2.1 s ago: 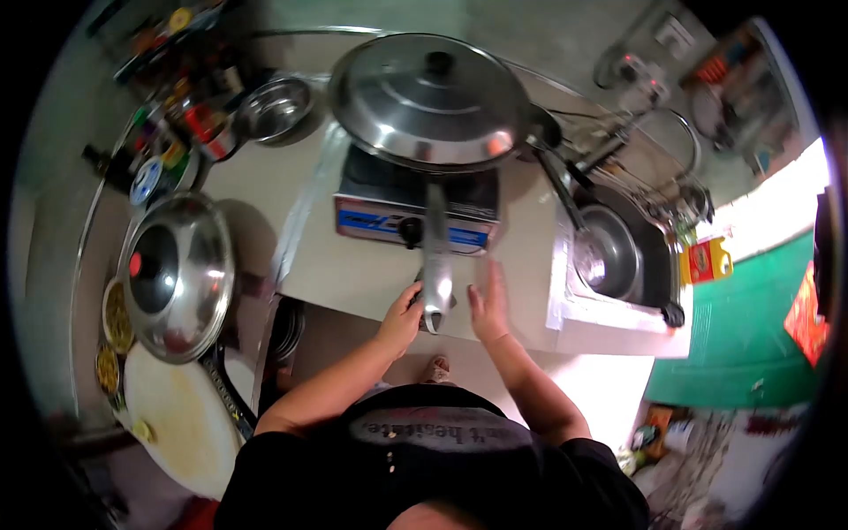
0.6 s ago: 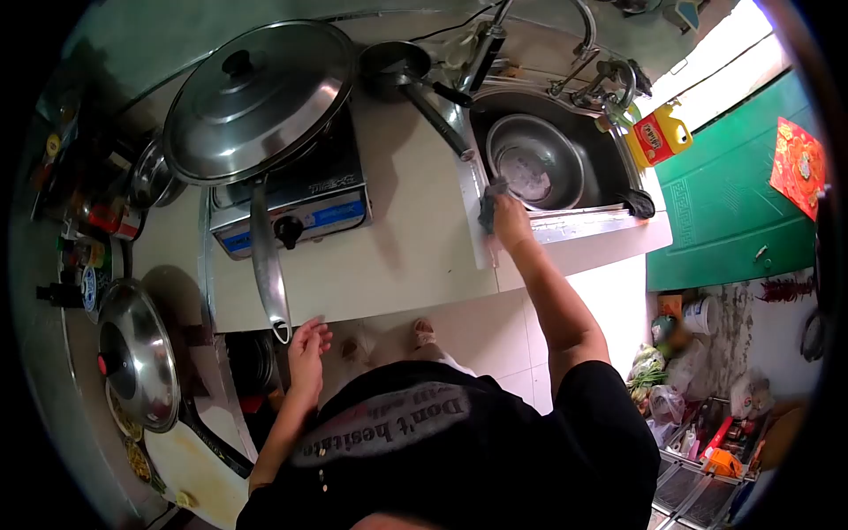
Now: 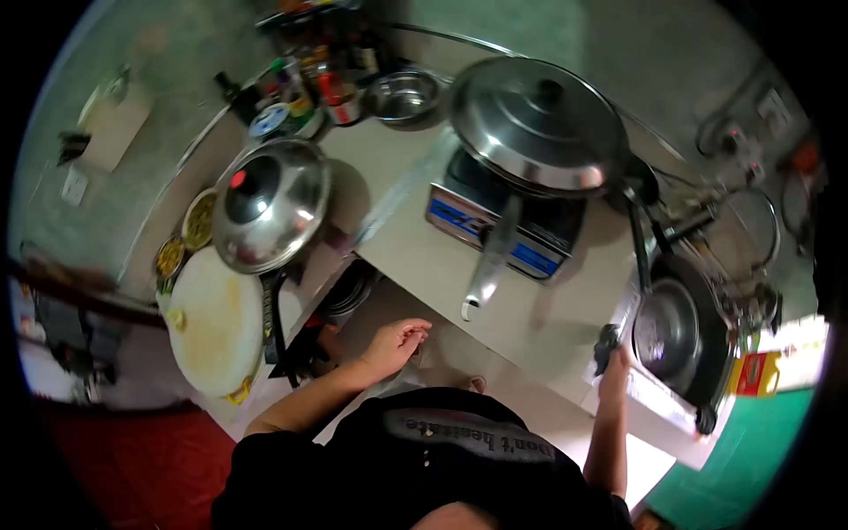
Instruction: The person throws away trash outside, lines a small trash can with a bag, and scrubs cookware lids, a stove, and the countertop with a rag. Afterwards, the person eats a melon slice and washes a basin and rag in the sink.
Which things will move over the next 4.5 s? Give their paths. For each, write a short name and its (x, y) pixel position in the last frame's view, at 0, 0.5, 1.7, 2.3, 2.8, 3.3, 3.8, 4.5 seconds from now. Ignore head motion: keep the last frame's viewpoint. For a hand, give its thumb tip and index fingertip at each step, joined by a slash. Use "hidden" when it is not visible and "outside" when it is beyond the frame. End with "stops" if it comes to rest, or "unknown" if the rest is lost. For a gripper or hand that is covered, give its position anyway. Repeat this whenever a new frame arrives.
gray rag: (606, 347) (374, 248) (314, 196) (293, 234) (280, 223) (280, 236) (321, 187) (238, 235)
steel wok lid with red knob: (269, 203) (270, 203) (261, 206) (262, 206) (259, 207) (256, 209) (245, 210) (209, 219)
left hand: (417, 334)/(425, 325) (239, 170)/(233, 158) (248, 170)/(247, 169) (248, 170)/(247, 169) (249, 173)/(247, 170) (249, 174)/(246, 172) (241, 172)/(232, 161) (221, 247)/(235, 244)
right hand: (605, 351)/(599, 338) (380, 248)/(384, 239) (321, 199)/(317, 197) (295, 246)/(289, 240) (286, 225)/(278, 211) (290, 260)/(281, 255) (329, 178)/(323, 167) (251, 242)/(240, 218)

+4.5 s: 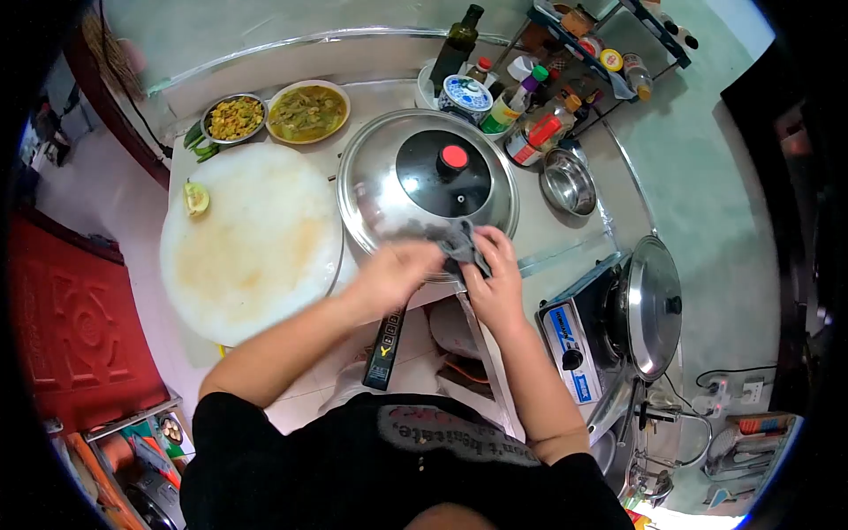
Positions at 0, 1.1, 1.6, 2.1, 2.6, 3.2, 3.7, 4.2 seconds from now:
gray rag: (457, 246) (384, 264) (445, 275) (519, 193) (505, 234) (442, 288) (478, 353) (421, 382)
left hand: (433, 245)/(439, 248) (459, 178)/(462, 156) (460, 175)/(463, 155) (460, 174)/(461, 155) (462, 173)/(463, 156) (465, 172)/(467, 138) (259, 371)/(259, 365) (158, 213)/(159, 203)
right hand: (462, 263)/(472, 229) (400, 282)/(390, 260) (463, 288)/(453, 269) (531, 204)/(525, 193) (517, 237)/(512, 229) (462, 291)/(452, 274) (497, 353)/(489, 331) (437, 391)/(436, 354)

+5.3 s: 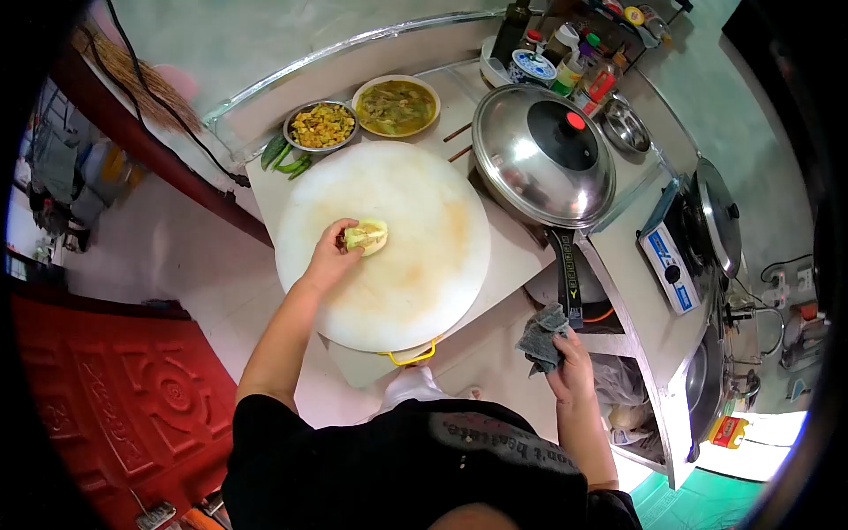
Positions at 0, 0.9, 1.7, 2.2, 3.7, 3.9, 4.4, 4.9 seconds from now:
gray rag: (543, 337) (579, 410) (599, 511) (636, 500) (698, 459) stops
melon slice: (367, 237) (650, 466) outside (714, 492) (718, 437) (717, 434) (724, 421) (740, 446)
left hand: (361, 248)/(357, 224) (646, 470)/(660, 450) outside (724, 480)/(717, 483) (723, 438)/(722, 432) (724, 433)/(720, 429) (728, 416)/(727, 420) (746, 434)/(739, 437)
right hand: (556, 337)/(549, 317) (600, 415)/(598, 405) (609, 518)/(615, 512) (647, 504)/(650, 498) (699, 456)/(707, 450) (694, 453)/(701, 446) stops

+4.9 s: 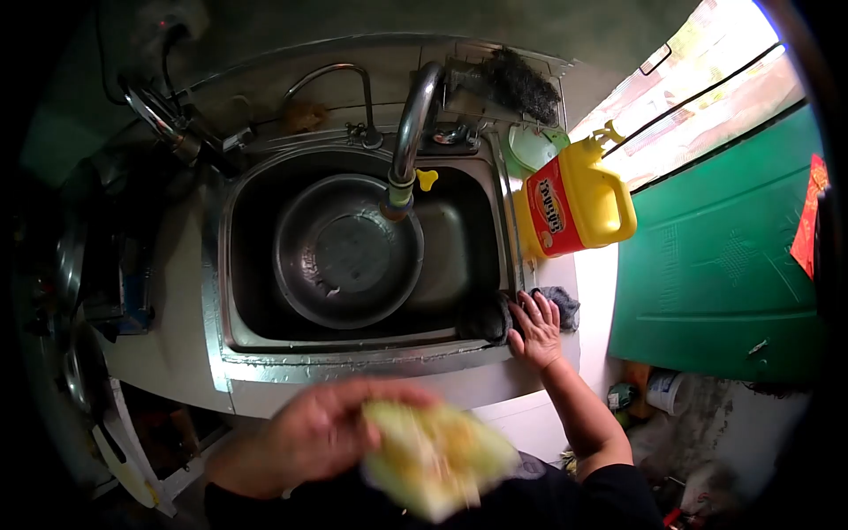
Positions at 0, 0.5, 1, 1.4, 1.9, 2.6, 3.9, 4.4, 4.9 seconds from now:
dark gray cloth: (485, 318) (485, 318) (485, 318) (485, 318) (485, 318) (485, 318) (485, 318) (465, 316) (252, 257)
melon slice: (435, 457) (411, 452) (387, 343) (378, 309) (377, 308) (385, 310) (459, 413) (352, 433) (225, 385)
left hand: (375, 425)/(427, 394) (310, 500)/(412, 449) (340, 341)/(384, 311) (346, 319)/(350, 282) (342, 303)/(355, 277) (348, 294)/(371, 285) (445, 415)/(487, 394) (326, 439)/(393, 446) (201, 371)/(226, 357)

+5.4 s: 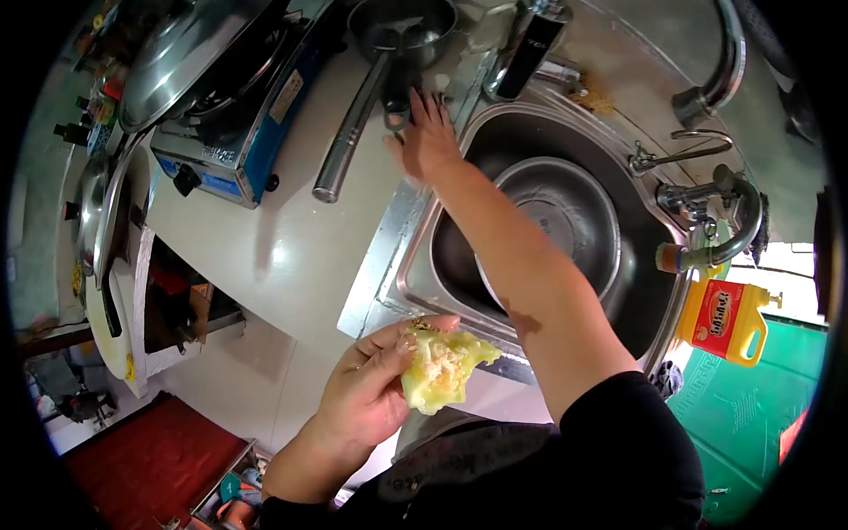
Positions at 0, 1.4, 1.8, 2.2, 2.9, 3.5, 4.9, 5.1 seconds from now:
dark gray cloth: (413, 113) (512, 336) (608, 354) (603, 364) (636, 366) (605, 369) (628, 368) (629, 370)
melon slice: (444, 367) (528, 317) (533, 318) (570, 322) (587, 379) (578, 372) (566, 326) (649, 416)
left hand: (403, 346)/(445, 323) (515, 326)/(512, 285) (523, 326)/(518, 291) (566, 329)/(564, 298) (580, 391)/(574, 360) (571, 379)/(566, 352) (535, 317)/(556, 312) (635, 398)/(655, 387)
right hand: (391, 136)/(393, 112) (519, 393)/(515, 365) (605, 379)/(614, 362) (598, 390)/(610, 373) (633, 385)/(639, 372) (607, 390)/(613, 378) (622, 381)/(632, 367) (623, 383)/(633, 367)

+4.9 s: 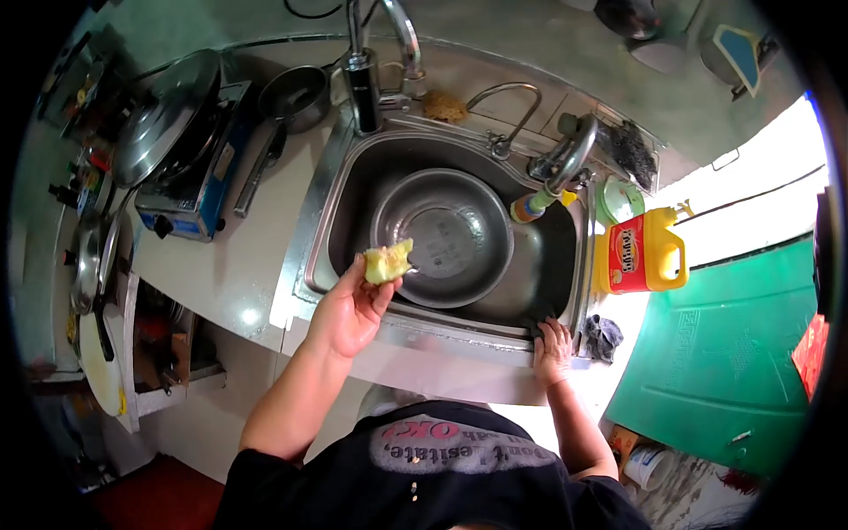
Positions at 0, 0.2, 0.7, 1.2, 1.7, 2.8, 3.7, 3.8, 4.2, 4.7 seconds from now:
gray rag: (602, 338) (602, 338) (602, 338) (602, 338) (602, 338) (602, 338) (598, 335) (584, 332) (577, 310) (557, 302)
melon slice: (387, 262) (441, 301) (547, 399) (572, 391) (593, 383) (600, 349) (591, 351) (581, 352) (559, 321) (545, 314)
left hand: (354, 255)/(376, 254) (399, 276)/(436, 275) (473, 389)/(507, 393) (497, 382)/(527, 395) (552, 343)/(568, 356) (587, 343)/(589, 334) (588, 363)/(584, 359) (579, 363)/(575, 359) (555, 333)/(553, 327) (541, 328)/(537, 323)
right hand: (538, 340)/(543, 324) (540, 342)/(544, 325) (539, 341)/(544, 325) (539, 339)/(544, 323) (540, 339)/(546, 323) (609, 368)/(612, 342) (611, 351)/(622, 327) (594, 354)/(601, 331) (595, 324)/(595, 311) (557, 331)/(551, 319)

